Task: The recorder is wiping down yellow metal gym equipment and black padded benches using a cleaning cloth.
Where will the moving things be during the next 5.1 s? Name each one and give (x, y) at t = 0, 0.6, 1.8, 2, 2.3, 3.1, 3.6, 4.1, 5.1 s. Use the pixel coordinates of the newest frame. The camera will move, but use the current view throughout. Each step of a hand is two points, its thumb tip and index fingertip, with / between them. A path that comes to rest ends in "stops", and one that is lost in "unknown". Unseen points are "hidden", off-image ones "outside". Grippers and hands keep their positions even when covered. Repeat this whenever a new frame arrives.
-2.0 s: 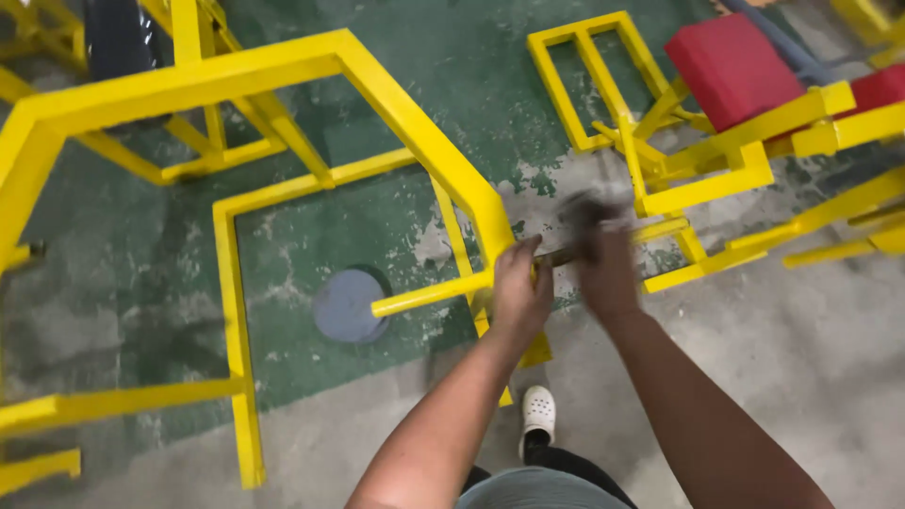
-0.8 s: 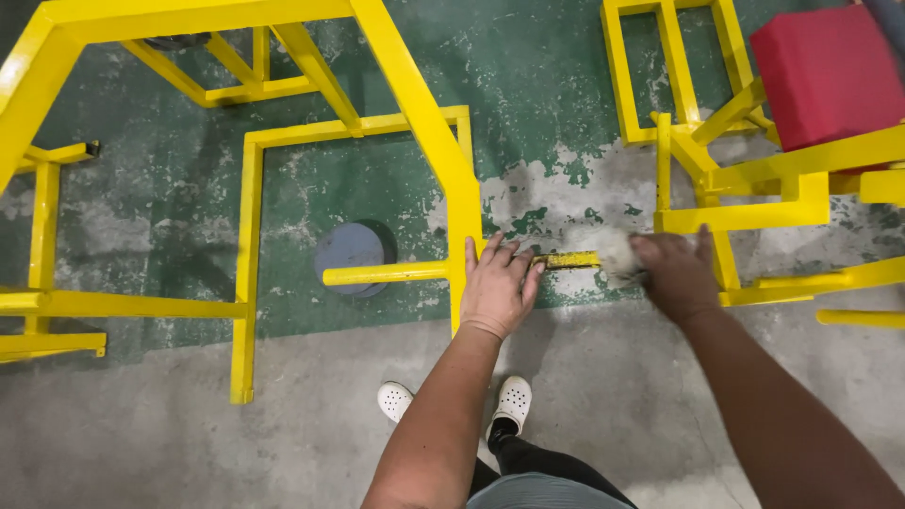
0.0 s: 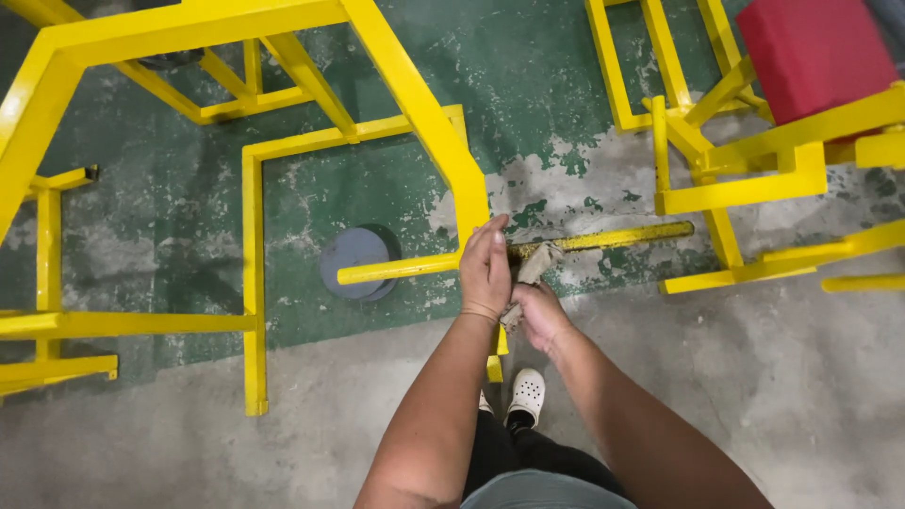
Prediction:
gray-beige cleaning cloth: (533, 269) (549, 247) (490, 116) (504, 123) (473, 96) (454, 80) (527, 246) (509, 276) outside
left hand: (497, 236)/(510, 219) (463, 222)/(485, 211) (478, 108)/(469, 99) (476, 89)/(466, 84) (454, 67)/(435, 57) (455, 91)/(417, 74) (533, 202)/(526, 194) (505, 286)/(503, 263) outside
right hand: (508, 299)/(508, 276) (531, 281)/(535, 268) (479, 120)/(477, 134) (486, 125)/(478, 134) (469, 104)/(458, 123) (453, 99)/(449, 119) (523, 246)/(524, 228) (506, 319)/(507, 295) unknown

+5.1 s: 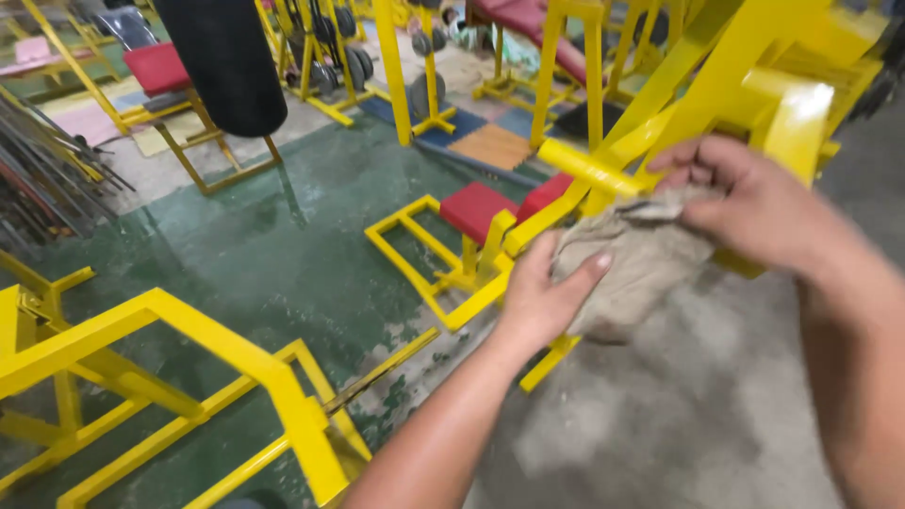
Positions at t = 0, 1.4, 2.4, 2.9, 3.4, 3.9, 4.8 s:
gray-beige cleaning cloth: (632, 262) (600, 214) (519, 211) (515, 188) (805, 72) (736, 199) (788, 164)
left hand: (597, 263)/(579, 241) (624, 208)/(619, 217) (452, 187)/(490, 180) (465, 162)/(491, 156) (617, 183)/(653, 190) (682, 221)/(720, 202) (632, 257)/(667, 252)
right hand: (687, 214)/(657, 170) (654, 244)/(652, 239) (539, 216)/(557, 209) (537, 206)/(554, 200) (846, 70)/(854, 21) (752, 247)/(725, 216) (838, 180)/(793, 182)

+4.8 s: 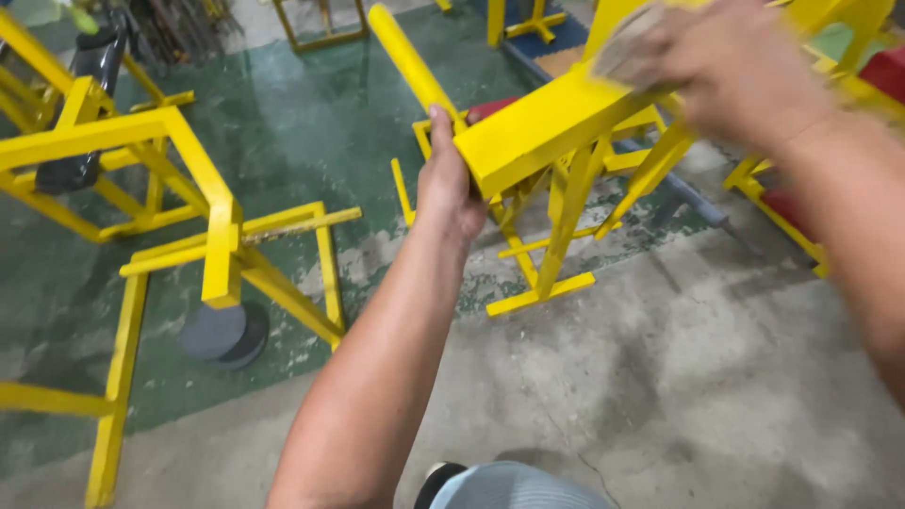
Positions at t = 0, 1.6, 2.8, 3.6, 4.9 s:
gray-beige cleaning cloth: (629, 47) outside outside outside outside
left hand: (429, 112)/(476, 122) (627, 45)/outside (615, 61)/(571, 20) (625, 53)/(572, 15) (615, 52)/(572, 5)
right hand: (682, 79)/(633, 73) outside outside outside outside

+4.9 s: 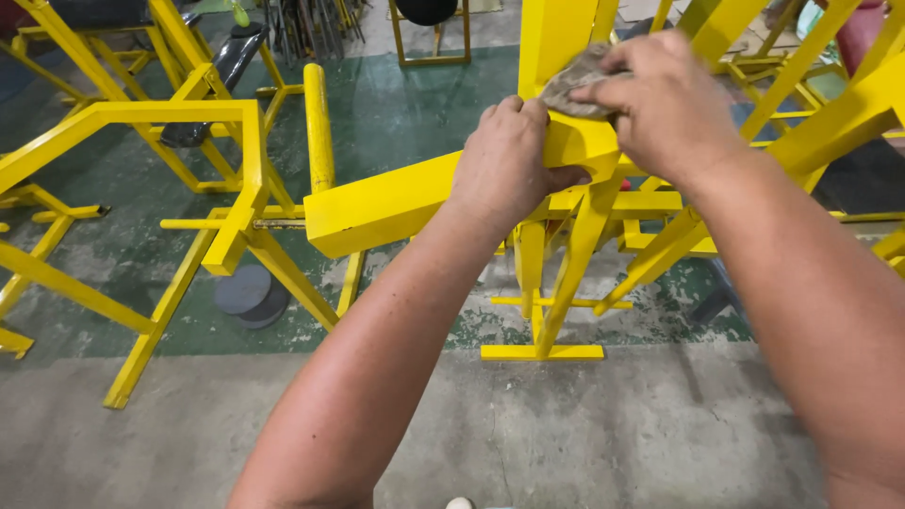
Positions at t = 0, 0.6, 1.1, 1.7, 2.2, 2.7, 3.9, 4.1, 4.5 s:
gray-beige cleaning cloth: (580, 85) (608, 103) (658, 168) (504, 185) (470, 178) (450, 195) outside outside outside
left hand: (578, 179)/(538, 120) (572, 178)/(542, 128) (585, 143)/(535, 137) (520, 110)/(479, 159) (303, 145)/(301, 149) (309, 141)/(301, 140) outside outside outside
right hand: (614, 105)/(584, 97) (607, 103)/(594, 82) (662, 176)/(697, 147) (476, 207)/(494, 169) (431, 200)/(459, 165) (445, 210)/(470, 185) outside outside outside

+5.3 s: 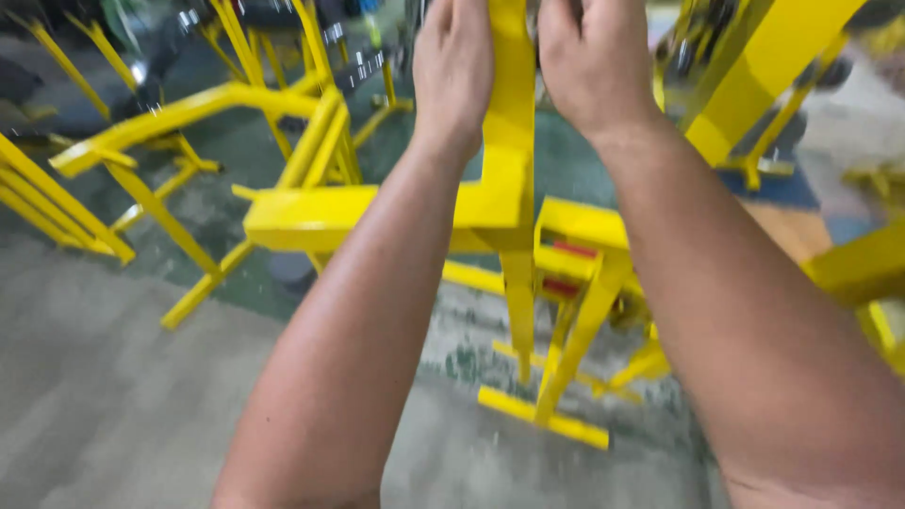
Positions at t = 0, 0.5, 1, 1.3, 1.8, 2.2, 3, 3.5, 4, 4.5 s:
gray-beige cleaning cloth: (528, 55) (529, 123) (510, 172) (523, 202) (491, 217) (510, 293) (581, 221) (526, 203) (553, 216) (570, 242)
left hand: outside/(491, 7) (493, 49)/(469, 40) (490, 95)/(430, 49) (506, 288)/(514, 262) (466, 245)/(434, 218) (446, 247)/(429, 223) (475, 297)/(486, 299) (536, 221)/(541, 201) (501, 185)/(501, 190) (483, 179)/(507, 198)
right hand: outside/(558, 4) (549, 171)/(537, 135) (517, 208)/(508, 153) (528, 233)/(511, 236) (488, 246)/(497, 212) (503, 303)/(518, 291) (562, 245)/(595, 210) (533, 240)/(535, 215) (557, 230)/(553, 217) (571, 267)/(564, 254)

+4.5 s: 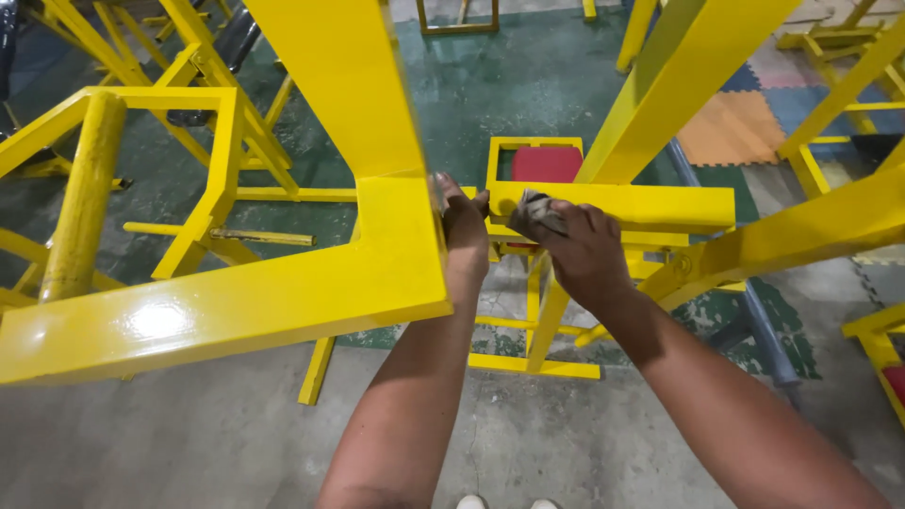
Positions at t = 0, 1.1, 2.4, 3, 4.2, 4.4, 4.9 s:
gray-beige cleaning cloth: (537, 215) (589, 186) outside hidden outside (756, 0) (605, 196)
left hand: (433, 174)/(458, 183) (545, 230)/(550, 195) outside unknown
right hand: (545, 240)/(534, 229) (597, 209)/(579, 191) outside outside (792, 49)/outside (744, 90)/(719, 32) (603, 221)/(590, 203)

